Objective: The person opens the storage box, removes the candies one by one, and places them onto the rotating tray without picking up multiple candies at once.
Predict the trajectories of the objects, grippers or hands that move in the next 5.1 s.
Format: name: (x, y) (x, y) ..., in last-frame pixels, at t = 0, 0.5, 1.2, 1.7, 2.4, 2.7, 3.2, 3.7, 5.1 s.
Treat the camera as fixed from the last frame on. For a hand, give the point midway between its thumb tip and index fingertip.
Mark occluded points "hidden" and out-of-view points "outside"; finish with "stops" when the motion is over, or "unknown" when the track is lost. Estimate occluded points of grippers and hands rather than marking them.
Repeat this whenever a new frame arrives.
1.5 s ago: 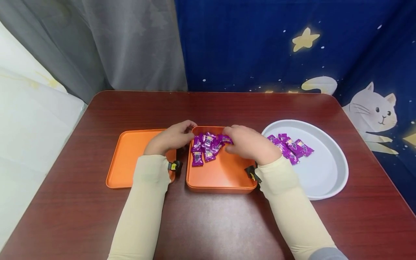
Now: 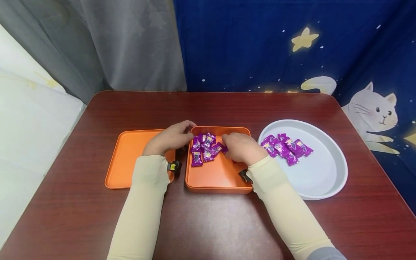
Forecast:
purple wrapped candy: (224, 149) (225, 149) (228, 145) (237, 138) (260, 133) (268, 133) (282, 134) (281, 136) hidden
right hand: (221, 152) (221, 151) (224, 147) (231, 141) (253, 134) (263, 134) (276, 137) (276, 139) (252, 131)

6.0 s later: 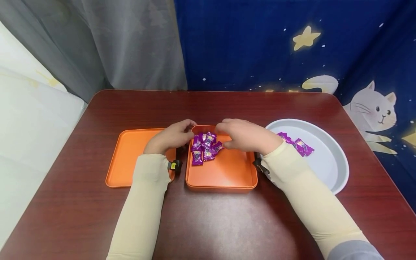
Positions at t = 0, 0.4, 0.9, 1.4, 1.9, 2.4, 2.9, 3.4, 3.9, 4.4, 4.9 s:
purple wrapped candy: (210, 138) (210, 138) (210, 138) (209, 135) (212, 135) (214, 140) (216, 144) (222, 138) (244, 132) (279, 131) (296, 135)
right hand: (215, 140) (207, 147) (207, 151) (207, 149) (210, 150) (213, 151) (214, 150) (217, 141) (239, 135) (274, 133) (292, 138)

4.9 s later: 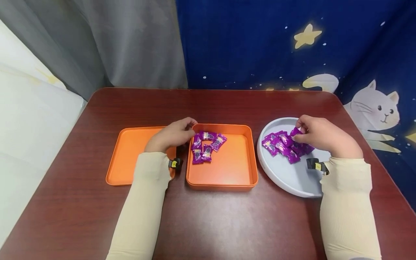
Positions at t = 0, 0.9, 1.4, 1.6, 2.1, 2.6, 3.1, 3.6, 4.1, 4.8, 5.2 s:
purple wrapped candy: (297, 134) (303, 139) (298, 144) stops
purple wrapped candy: (218, 142) (218, 142) (218, 142) (218, 142) (218, 142) (218, 142) (218, 142) (218, 142) (213, 145) (216, 150) (216, 150)
right hand: (294, 136) (301, 141) (300, 141) (299, 139) (299, 134) (268, 130) (228, 130) (213, 142) (208, 148) (215, 152) (215, 152)

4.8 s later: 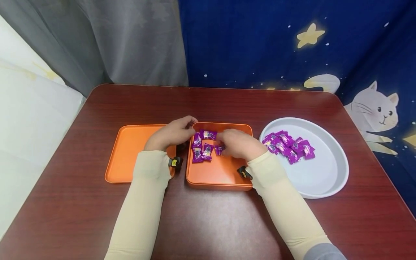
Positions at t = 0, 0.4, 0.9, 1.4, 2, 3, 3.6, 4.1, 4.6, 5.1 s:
purple wrapped candy: (219, 150) (219, 150) (221, 148) (223, 148) (224, 148) (231, 138) (253, 129) (275, 132) (295, 135) (295, 137)
right hand: (215, 150) (215, 150) (214, 150) (217, 152) (219, 150) (227, 139) (250, 129) (272, 132) (292, 138) (292, 140)

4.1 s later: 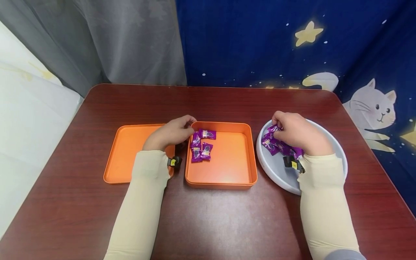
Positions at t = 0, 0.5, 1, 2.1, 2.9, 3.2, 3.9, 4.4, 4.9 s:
purple wrapped candy: (274, 129) (294, 133) (294, 135) (289, 130) stops
right hand: (271, 130) (291, 136) (291, 139) (291, 137) (273, 132) (247, 137) (210, 146) (201, 151) (199, 155)

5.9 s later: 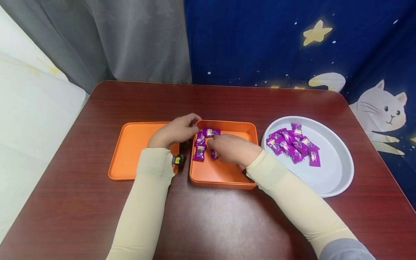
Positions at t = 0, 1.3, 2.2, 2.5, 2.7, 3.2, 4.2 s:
purple wrapped candy: (214, 154) (269, 124) (298, 128) (296, 130) (295, 130) (297, 130) hidden
right hand: (212, 153) (263, 126) (291, 131) (290, 132) (289, 132) (289, 132) (277, 124)

